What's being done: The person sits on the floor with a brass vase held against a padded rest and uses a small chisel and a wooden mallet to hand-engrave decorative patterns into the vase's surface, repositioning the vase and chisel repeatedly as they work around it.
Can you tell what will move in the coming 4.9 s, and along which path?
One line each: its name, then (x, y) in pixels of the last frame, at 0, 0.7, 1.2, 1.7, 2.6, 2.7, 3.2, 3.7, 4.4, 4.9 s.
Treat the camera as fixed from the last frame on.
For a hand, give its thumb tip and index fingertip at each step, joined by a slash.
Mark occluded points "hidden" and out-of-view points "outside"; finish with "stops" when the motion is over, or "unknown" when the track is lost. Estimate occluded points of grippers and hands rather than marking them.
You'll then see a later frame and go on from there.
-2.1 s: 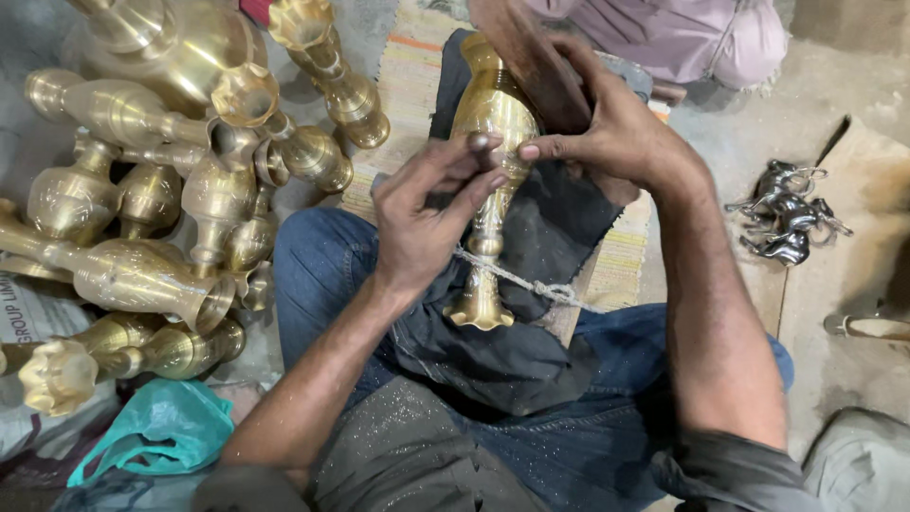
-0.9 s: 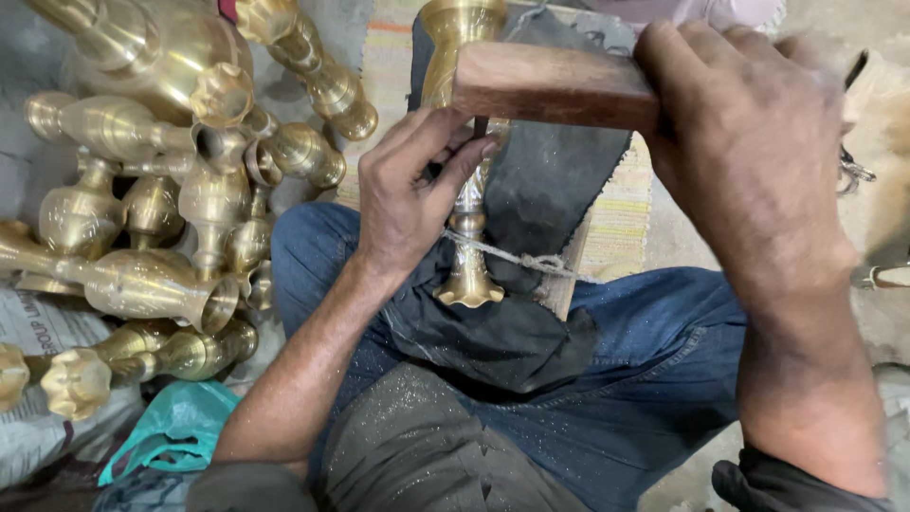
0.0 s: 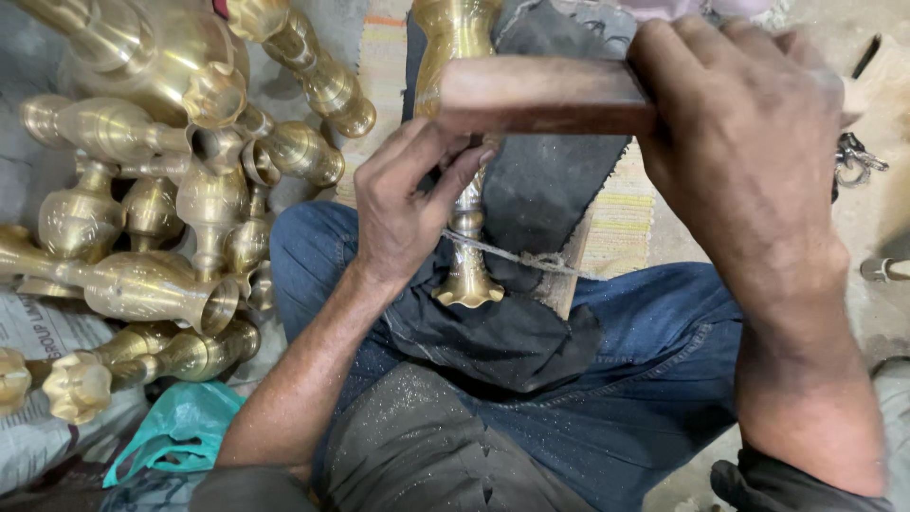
small metal chisel: (475, 141) (473, 137) (474, 132) (469, 152) (471, 142) (471, 141) hidden hidden hidden (478, 165)
wooden mallet block: (569, 97) (566, 92) (578, 70) (559, 112) (570, 131) (616, 102) (569, 127) (575, 146) (585, 139) (593, 142)
left hand: (489, 160)/(475, 125) (486, 158)/(469, 113) (482, 164)/(467, 126) (481, 166)/(471, 134) (480, 169)/(466, 147) (479, 169)/(465, 141) (484, 175)/(473, 145) (491, 187)/(483, 158) (488, 187)/(479, 154) (494, 180)/(484, 145)
right hand: (654, 97)/(666, 75) (637, 81)/(665, 66) (633, 100)/(650, 75) (643, 98)/(651, 84) (646, 105)/(659, 96) (645, 112)/(658, 102) (663, 153)/(672, 137) (659, 131)/(671, 120) (657, 130)/(664, 110) (655, 130)/(670, 113)

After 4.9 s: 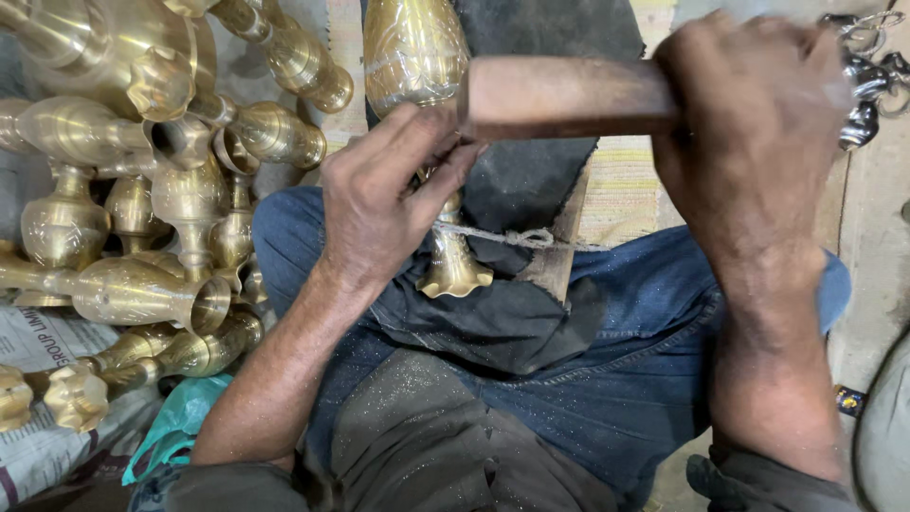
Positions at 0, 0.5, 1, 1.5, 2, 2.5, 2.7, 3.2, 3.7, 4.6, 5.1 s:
engraved brass vase: (427, 94) (427, 94) (444, 116) (449, 102) (430, 158) stops
small metal chisel: (458, 135) (472, 145) (364, 119) (490, 70) (502, 66) (496, 60) (494, 65) (500, 51) (499, 55) (494, 63) (493, 61)
wooden mallet block: (583, 98) (597, 105) outside outside outside (607, 14) (599, 19) outside outside (596, 22) (612, 12)
left hand: (477, 150)/(462, 112) (479, 151)/(472, 125) (390, 135)/(365, 104) (499, 112)/(490, 44) (491, 116)/(494, 51) (490, 103)/(489, 46) (489, 105)/(489, 42) (489, 99)/(487, 39) (488, 103)/(487, 41) (491, 105)/(489, 44) (484, 110)/(488, 53)
right hand: (654, 77)/(670, 55) (668, 114)/(689, 106) (455, 89)/outside (510, 48)/outside (629, 47)/outside (640, 46)/(670, 6) (633, 46)/(665, 10) (628, 50)/(647, 4) (608, 41)/(636, 31) (628, 54)/(648, 32) (630, 45)/(654, 33)

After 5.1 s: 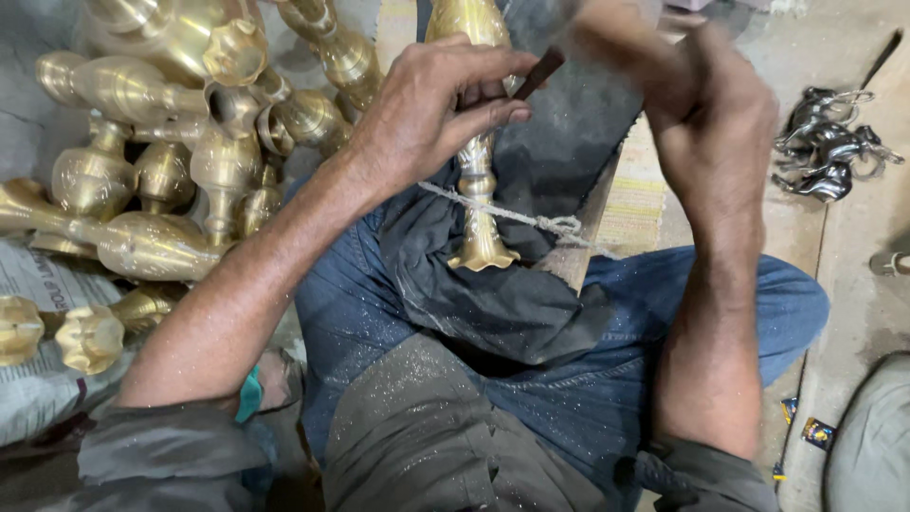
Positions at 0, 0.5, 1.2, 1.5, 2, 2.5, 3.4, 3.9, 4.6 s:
engraved brass vase: (475, 145) (475, 145) (475, 145) (475, 145) (475, 145) (475, 145) (475, 145) (475, 145) (479, 115)
small metal chisel: (536, 75) (525, 82) (514, 86) (518, 81) (507, 98) (506, 99) (501, 99) (499, 106) (388, 109)
wooden mallet block: (640, 51) (671, 51) (606, 68) (686, 59) (595, 73) (683, 63) (638, 56) (679, 64) outside
left hand: (521, 118)/(533, 67) (510, 118)/(524, 66) (509, 118)/(517, 71) (506, 119)/(514, 72) (501, 133)/(508, 87) (496, 137)/(506, 89) (489, 139)/(503, 90) (486, 142)/(498, 95) (413, 124)/(398, 93)
right hand: (653, 81)/(674, 72) (663, 85)/(687, 25) (645, 95)/(676, 78) (642, 100)/(670, 64) (646, 108)/(668, 84) (648, 102)/(669, 80) (651, 94)/(675, 57) (623, 96)/(659, 52) (505, 110)/outside

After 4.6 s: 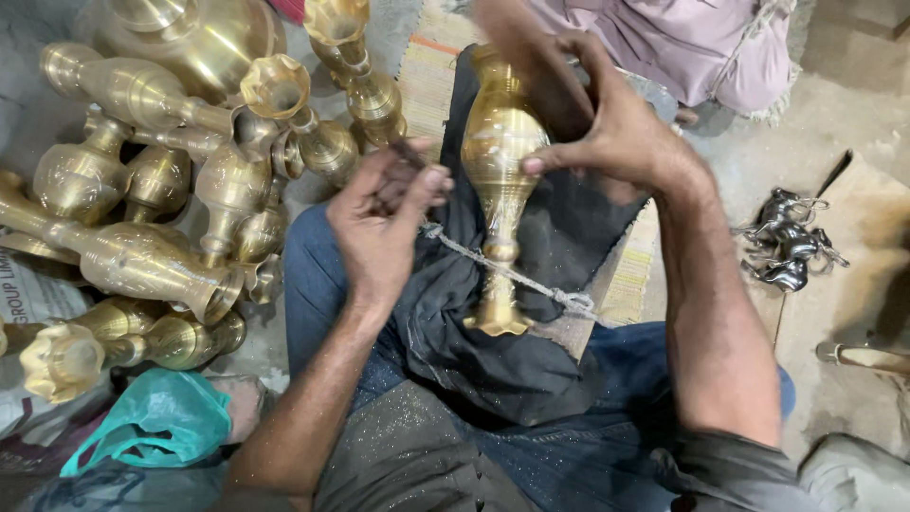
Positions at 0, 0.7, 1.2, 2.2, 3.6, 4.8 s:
small metal chisel: (414, 158) (504, 154) (510, 155) (501, 166) (497, 175) hidden
wooden mallet block: (540, 68) (601, 77) (590, 109) (587, 128) (592, 119) (595, 171)
left hand: (435, 175)/(425, 144) (513, 188)/(509, 140) (517, 183)/(509, 146) (512, 185)/(497, 156) (506, 199)/(493, 170) (508, 198)/(498, 169)
right hand: (522, 174)/(547, 34) (628, 124)/(657, 69) (683, 115)/(700, 101) (664, 116)/(670, 105) (673, 151)/(680, 140) (695, 187)/(702, 177)

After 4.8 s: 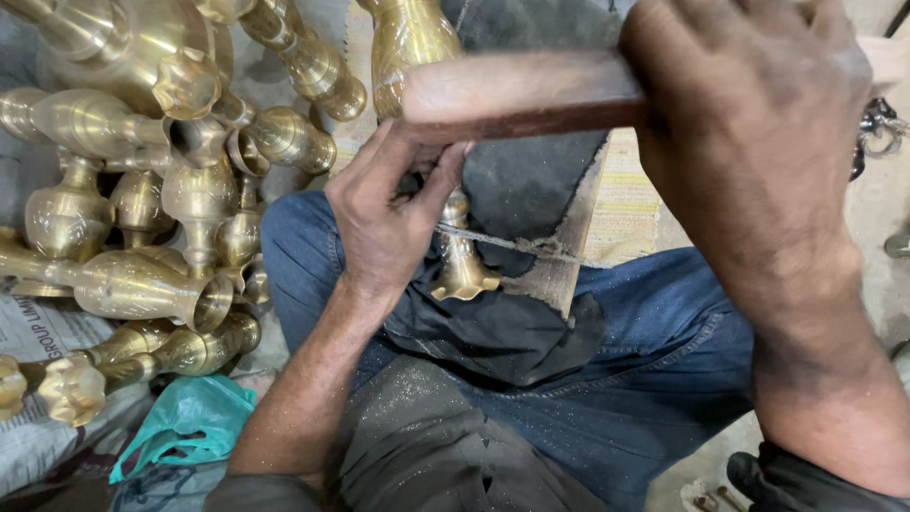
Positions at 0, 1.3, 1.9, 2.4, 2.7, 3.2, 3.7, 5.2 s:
engraved brass vase: (427, 57) (427, 57) (437, 127) (436, 127) (437, 171) stops
small metal chisel: hidden (469, 128) (346, 137) (483, 91) (488, 88) (493, 86) (495, 81) (489, 92)
wooden mallet block: (547, 97) (644, 62) (437, 15) outside (570, 14) (615, 27) (646, 40) (567, 54)
left hand: (463, 150)/(442, 120) (474, 157)/(456, 124) (375, 150)/(355, 131) (486, 132)/(475, 72) (486, 135)/(484, 75) (485, 135)/(487, 85) (488, 132)/(485, 76) (483, 140)/(480, 91)
right hand: (670, 87)/(671, 74) (647, 92)/(658, 41) (460, 110)/outside (510, 86)/outside (597, 82)/(619, 13) (634, 62)/(656, 27) (619, 82)/(651, 18) (636, 85)/(646, 60)

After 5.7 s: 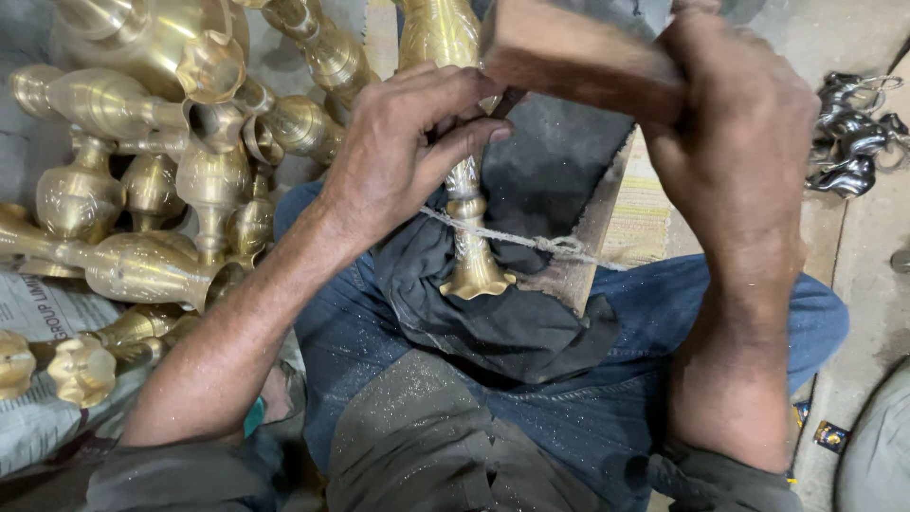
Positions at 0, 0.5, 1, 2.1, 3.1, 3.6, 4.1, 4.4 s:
small metal chisel: (506, 102) (510, 95) (507, 93) (494, 103) (489, 134) (497, 125) stops
wooden mallet block: (597, 63) (660, 44) (691, 54) (640, 51) (579, 85) (593, 73) (644, 55) (582, 82)
left hand: (502, 141)/(503, 83) (497, 145)/(497, 96) (497, 143)/(496, 90) (487, 150)/(489, 95) (488, 163)/(498, 114) (492, 160)/(495, 112) (482, 163)/(491, 118) (489, 162)/(493, 125)
right hand: (644, 92)/(676, 87) (645, 83)/(669, 46) (632, 96)/(654, 97) (644, 96)/(654, 31) (629, 96)/(656, 83) (655, 94)/(676, 80) (620, 97)/(636, 57) (655, 116)/(674, 100)

